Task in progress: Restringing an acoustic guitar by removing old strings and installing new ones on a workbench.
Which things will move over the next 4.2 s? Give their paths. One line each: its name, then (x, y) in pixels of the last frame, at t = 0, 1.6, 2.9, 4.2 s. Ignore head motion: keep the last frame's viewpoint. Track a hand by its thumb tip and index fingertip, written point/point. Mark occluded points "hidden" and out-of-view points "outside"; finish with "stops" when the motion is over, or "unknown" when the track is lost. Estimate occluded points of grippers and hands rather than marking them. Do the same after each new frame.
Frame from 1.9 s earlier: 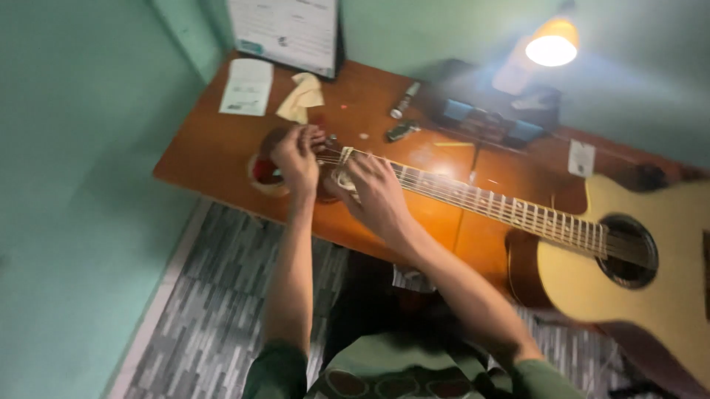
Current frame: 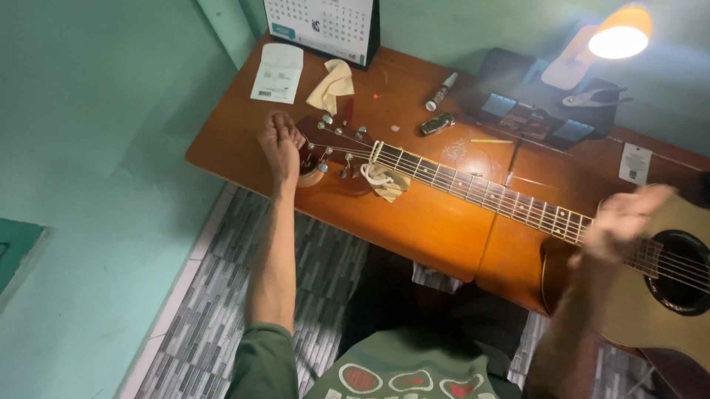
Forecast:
thin steel guitar string: (497, 185) (492, 177) (477, 179) (488, 186)
left hand: (282, 117)/(293, 124) (285, 115)/(295, 125) (301, 119)/(312, 131) (284, 117)/(297, 126)
right hand: (644, 210)/(663, 188) (529, 171)/(528, 139) (419, 108)/(409, 91) (450, 130)/(444, 106)

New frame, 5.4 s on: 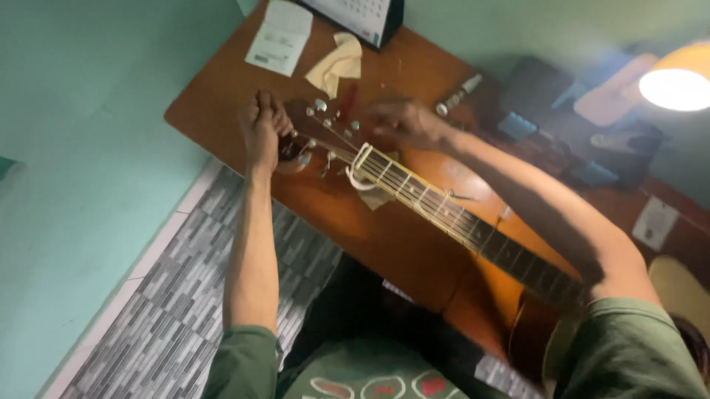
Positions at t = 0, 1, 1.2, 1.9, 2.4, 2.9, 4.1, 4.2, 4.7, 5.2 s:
thin steel guitar string: (460, 208) (440, 213) (437, 214) (435, 214) (433, 213) (432, 214) (432, 215) (431, 216) (435, 211) (442, 205)
chrome guitar tuning peg: (355, 125) (380, 131) (377, 134) (381, 132) (379, 132) (376, 136) (382, 135) (383, 136) hidden hidden
left hand: (264, 87)/(281, 107) (280, 100)/(292, 118) (279, 101)/(290, 118) (280, 101)/(290, 119) (277, 102)/(288, 119) (276, 104)/(288, 120) (277, 100)/(288, 117) (277, 100)/(289, 117) (272, 100)/(284, 112) (348, 156)/(349, 148)
right hand: (373, 132)/(381, 132) (376, 148)/(367, 135) (372, 136)/(371, 141) (380, 123)/(377, 148) (384, 138)/(371, 137) (387, 137)/(386, 135) (386, 135)/(380, 129) (386, 126)/(376, 119) (366, 144)/(363, 137) (366, 143)/(361, 136)

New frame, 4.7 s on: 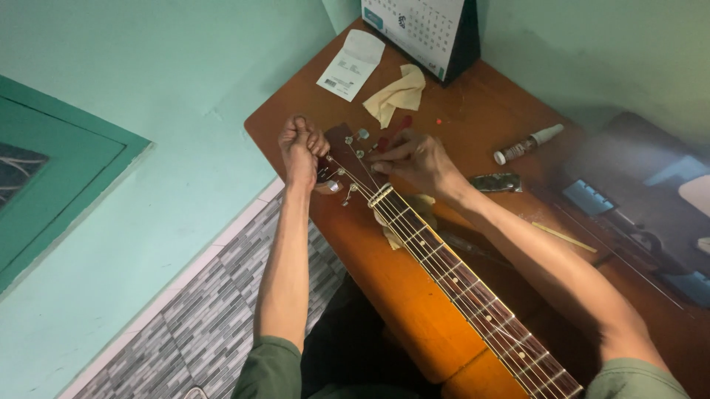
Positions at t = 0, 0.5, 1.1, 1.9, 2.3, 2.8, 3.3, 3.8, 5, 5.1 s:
left hand: (298, 116)/(309, 129) (352, 179)/(355, 171) (372, 184)/(376, 147) (364, 180)/(368, 141) (365, 175)/(370, 156) (362, 169)/(371, 171) (372, 179)/(367, 173) (370, 183)/(355, 145) (366, 190)/(345, 154) (366, 191)/(342, 156)
right hand: (375, 169)/(375, 161) (374, 169)/(372, 160) (377, 168)/(375, 161) (376, 168)/(373, 160) (375, 168)/(372, 158) (378, 169)/(374, 159) (377, 167)/(373, 160) (376, 167)/(372, 158) (378, 155)/(372, 160) (376, 155)/(371, 160)

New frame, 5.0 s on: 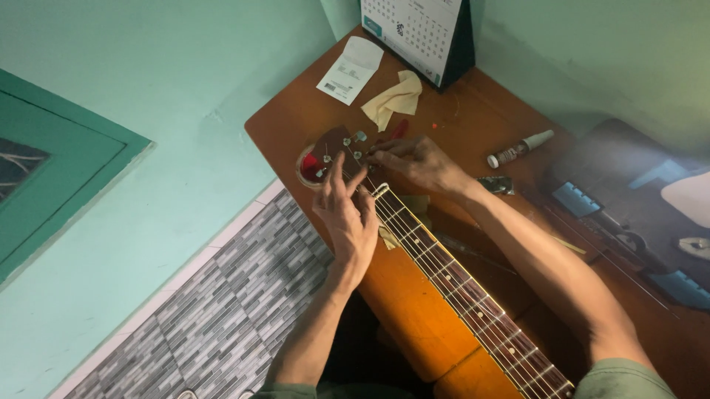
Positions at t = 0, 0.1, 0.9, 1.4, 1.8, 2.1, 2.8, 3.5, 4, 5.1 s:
left hand: (363, 191)/(343, 155) (363, 191)/(340, 156) (383, 199)/(354, 179) (384, 200)/(357, 190) (390, 206)/(357, 193) (393, 207)/(359, 195) (395, 209)/(362, 196) stops
right hand: (375, 156)/(369, 161) (373, 156)/(368, 161) (383, 157)/(388, 164) (388, 170)/(381, 164) (383, 164)/(377, 166) (389, 172)/(377, 164) (390, 148)/(384, 165) (389, 152)/(386, 158) (392, 168)/(386, 159) (378, 163)/(379, 173)

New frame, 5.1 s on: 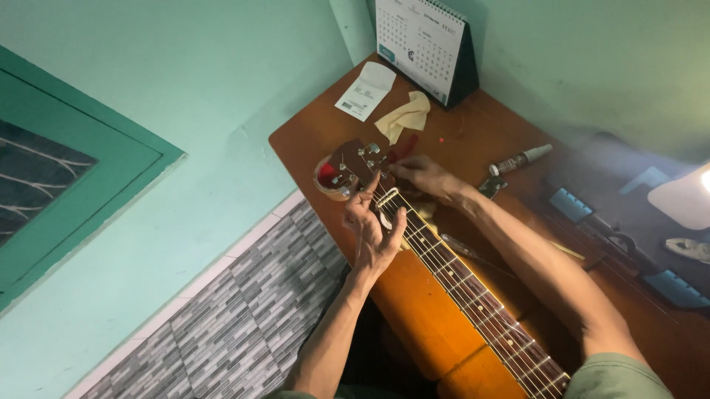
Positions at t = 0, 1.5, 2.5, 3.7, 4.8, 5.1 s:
right hand: (388, 172)/(390, 182) (398, 173)/(404, 173) (386, 168)/(384, 161) (381, 168)/(376, 123) (398, 174)/(395, 165) (393, 166)/(399, 179)

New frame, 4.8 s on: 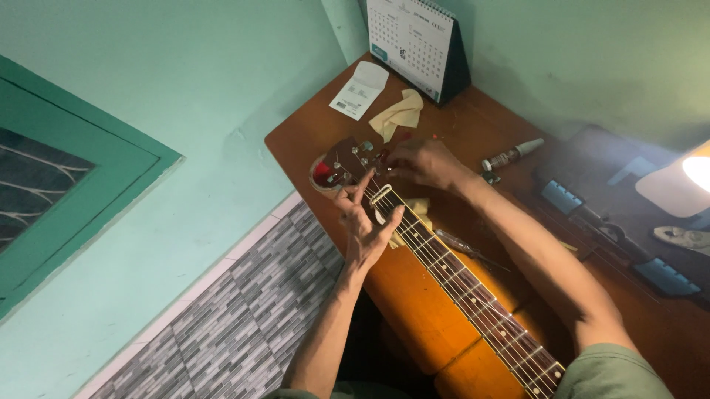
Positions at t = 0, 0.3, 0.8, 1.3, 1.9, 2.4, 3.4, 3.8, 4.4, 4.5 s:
left hand: (402, 210)/(362, 193) (408, 213)/(364, 192) (404, 225)/(371, 198) (407, 211)/(373, 179) (390, 193)/(375, 182) (388, 190)/(374, 188) (399, 201)/(389, 191) stops
right hand: (394, 172)/(391, 163) (389, 164)/(396, 176) (413, 161)/(419, 172) (381, 207)/(396, 201) (390, 218)/(405, 215) (388, 230)/(412, 227) (386, 171)/(387, 169) (389, 161)/(397, 175) (389, 166)/(399, 178) (387, 166)/(400, 182)

